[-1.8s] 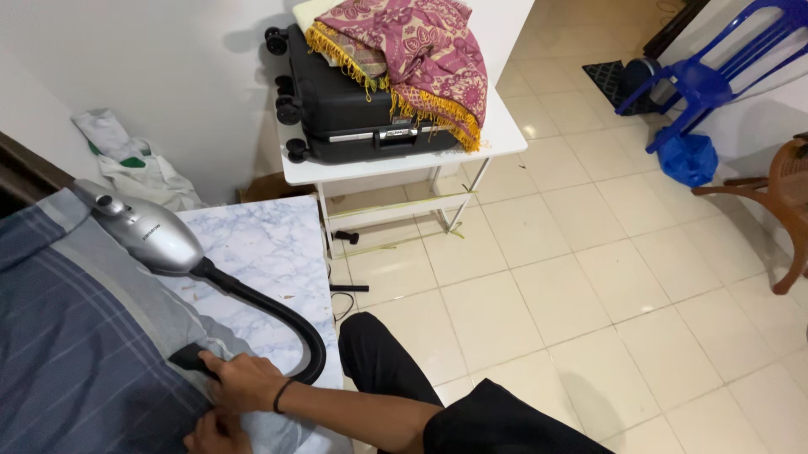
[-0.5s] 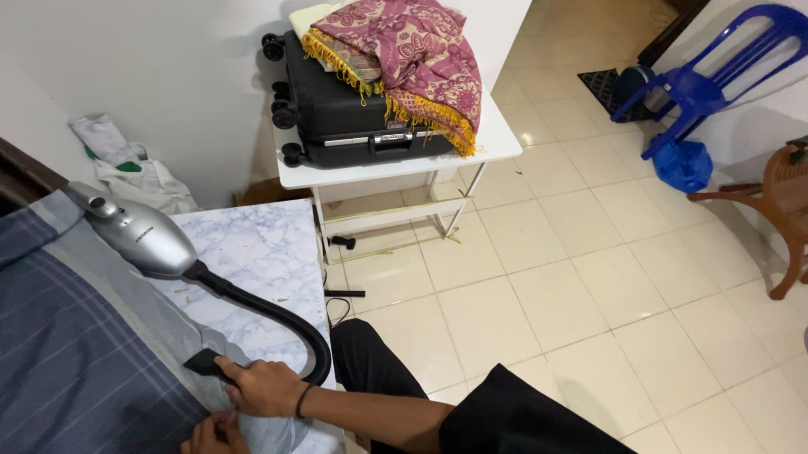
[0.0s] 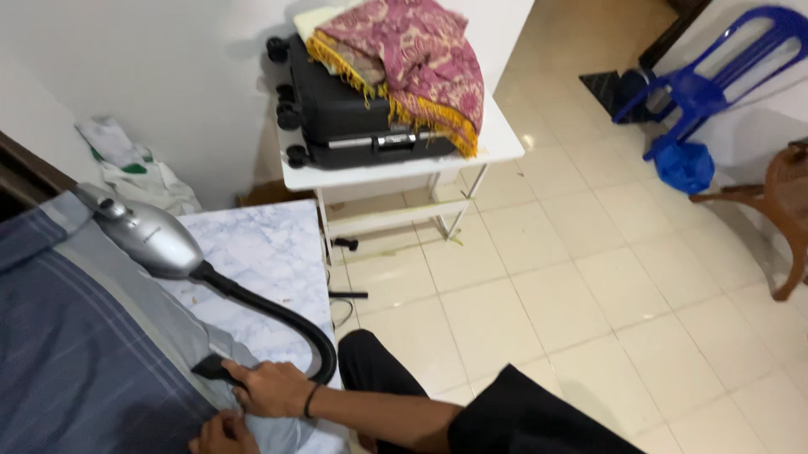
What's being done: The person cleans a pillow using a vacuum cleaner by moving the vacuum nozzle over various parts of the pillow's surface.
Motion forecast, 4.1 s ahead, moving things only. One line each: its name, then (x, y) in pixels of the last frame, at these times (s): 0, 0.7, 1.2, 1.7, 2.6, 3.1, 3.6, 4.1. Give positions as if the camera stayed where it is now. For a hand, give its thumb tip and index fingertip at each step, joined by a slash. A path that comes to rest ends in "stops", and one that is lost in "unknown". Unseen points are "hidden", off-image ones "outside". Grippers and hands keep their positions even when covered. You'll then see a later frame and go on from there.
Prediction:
blue and grey striped pillow: (82, 353) (51, 393) (86, 414) (91, 418) (87, 418) (97, 443) (89, 438) (98, 443)
black vacuum nozzle with hose: (216, 370) (191, 343) (214, 360) (212, 355) (234, 368) (211, 359) (226, 367) (191, 329)
left hand: (240, 412)/(236, 417) (247, 409)/(243, 412) (249, 405)/(247, 408) (249, 409)/(245, 412) (280, 423)/(281, 410) (299, 440)/(297, 434) (259, 413)/(263, 407) (262, 410)/(263, 402)
right hand: (236, 395)/(224, 361) (209, 363)/(207, 339) (228, 376)/(221, 349) (224, 370)/(216, 343) (259, 385)/(242, 354) (230, 374)/(218, 346) (246, 382)/(232, 352) (207, 340)/(198, 316)

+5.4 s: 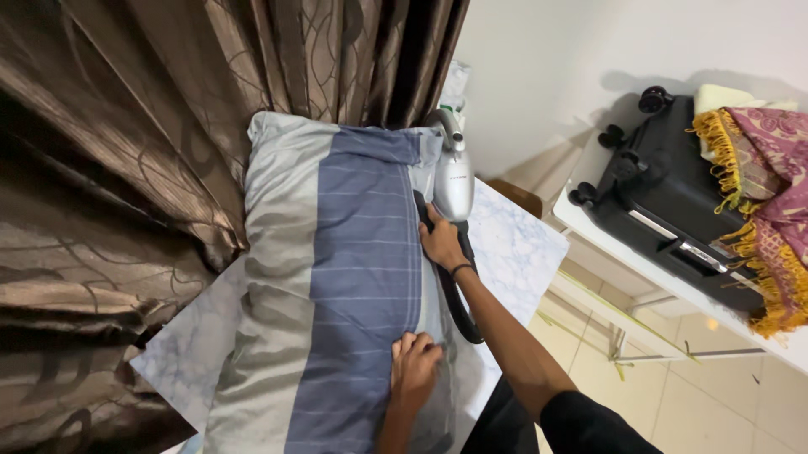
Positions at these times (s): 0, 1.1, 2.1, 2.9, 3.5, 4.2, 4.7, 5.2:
black vacuum nozzle with hose: (422, 208) (442, 341) (441, 337) (420, 226) (429, 220) (445, 334) (433, 299) (421, 237)
left hand: (437, 358)/(440, 355) (439, 358)/(440, 352) (436, 358)/(438, 353) (448, 360)/(447, 361) (447, 364)/(447, 363) (446, 370)/(444, 356) (440, 377)/(446, 369) (441, 368)/(445, 365)
right hand: (421, 223)/(427, 201) (453, 370)/(452, 335) (448, 361)/(450, 328) (421, 242)/(425, 220) (430, 237)/(434, 216) (454, 362)/(455, 327) (438, 321)/(442, 293) (420, 250)/(428, 230)

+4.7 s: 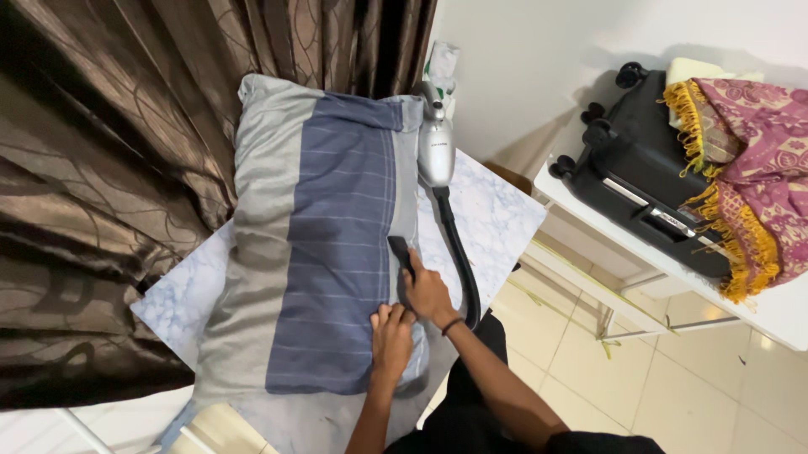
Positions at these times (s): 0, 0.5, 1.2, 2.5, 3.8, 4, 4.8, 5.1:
blue and grey striped pillow: (324, 246) (315, 255) (300, 255) (309, 254) stops
black vacuum nozzle with hose: (401, 252) (394, 199) (400, 282) (388, 305) (387, 281) (377, 230) (394, 290) (385, 251)
left hand: (407, 325)/(413, 318) (408, 317)/(412, 315) (383, 313)/(369, 292) (371, 333)/(337, 301) (373, 330)/(340, 299) stops
right hand: (405, 273)/(410, 247) (393, 211)/(402, 193) (401, 305)/(409, 271) (396, 329)/(398, 297) (394, 304)/(397, 273) (381, 250)/(386, 224) (401, 315)/(404, 284) (390, 271)/(395, 245)

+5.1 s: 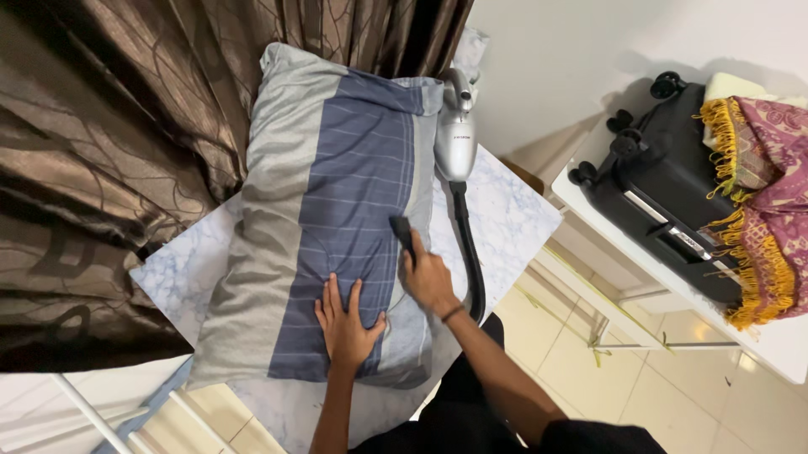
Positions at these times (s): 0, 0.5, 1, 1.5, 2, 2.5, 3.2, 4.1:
blue and grey striped pillow: (331, 224) (328, 232) (333, 220) (340, 221) (338, 233) (336, 234) (335, 227) (343, 236)
black vacuum nozzle with hose: (403, 233) (401, 175) (404, 219) (400, 234) (389, 168) (386, 153) (412, 251) (410, 175)
right hand: (406, 254)/(413, 228) (400, 193)/(411, 172) (407, 248)/(416, 220) (406, 259)/(411, 230) (395, 189)/(400, 163) (395, 176)/(397, 152) (417, 277)/(422, 246) (410, 187)/(419, 171)

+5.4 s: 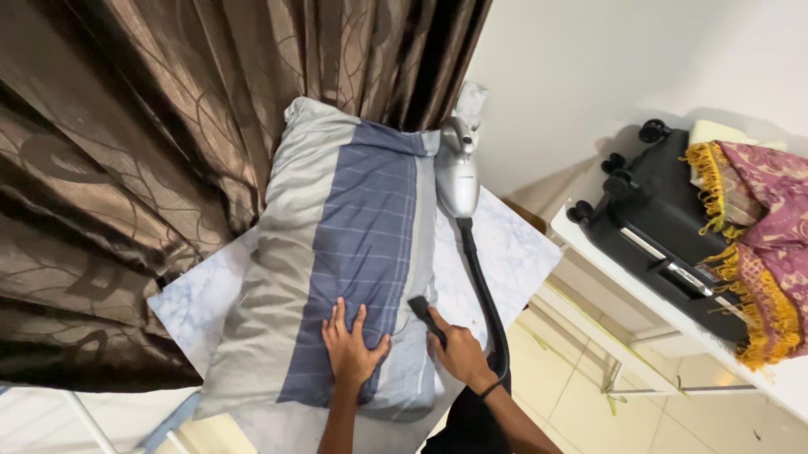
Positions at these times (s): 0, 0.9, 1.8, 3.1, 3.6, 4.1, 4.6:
blue and grey striped pillow: (338, 265) (328, 303) (188, 225) (240, 248) (237, 255) (222, 251) (229, 248)
black vacuum nozzle with hose: (423, 311) (407, 330) (380, 344) (383, 309) (375, 310) (354, 270) (356, 261)
left hand: (386, 335)/(361, 305) (264, 312)/(251, 308) (205, 209)/(213, 187) (317, 214)/(295, 177) (324, 219)/(292, 199) (324, 215)/(301, 209) (325, 213)/(300, 213)
right hand: (431, 336)/(431, 304) (409, 353)/(413, 332) (380, 367)/(385, 339) (388, 333)/(391, 314) (386, 334)/(390, 310) (361, 298)/(370, 271) (365, 291)/(367, 289)

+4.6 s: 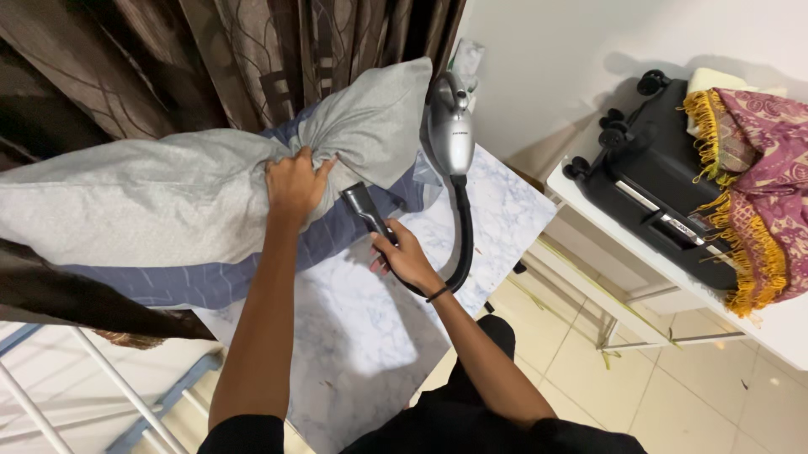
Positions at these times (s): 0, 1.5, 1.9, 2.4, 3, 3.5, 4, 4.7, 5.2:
blue and grey striped pillow: (240, 195) (233, 201) (227, 200) (233, 206) (234, 207) (234, 207) (235, 206) (228, 200) (225, 201)
black vacuum nozzle with hose: (365, 208) (381, 257) (372, 247) (361, 233) (351, 236) (358, 260) (362, 263) (368, 234) (370, 230)
left hand: (332, 160)/(308, 162) (319, 157)/(305, 169) (314, 156)/(299, 172) (331, 169)/(315, 172) (314, 186)/(296, 173) (298, 170)/(283, 175) (283, 169)/(274, 174) (339, 178)/(327, 133) (362, 158)/(356, 140)
right hand: (376, 237)/(377, 236) (383, 273)/(395, 279) (372, 259)/(385, 265) (366, 252)/(378, 262) (353, 256)/(364, 260) (360, 277)/(376, 276) (363, 280)/(377, 283) (368, 251)/(381, 257) (372, 249)/(382, 253)

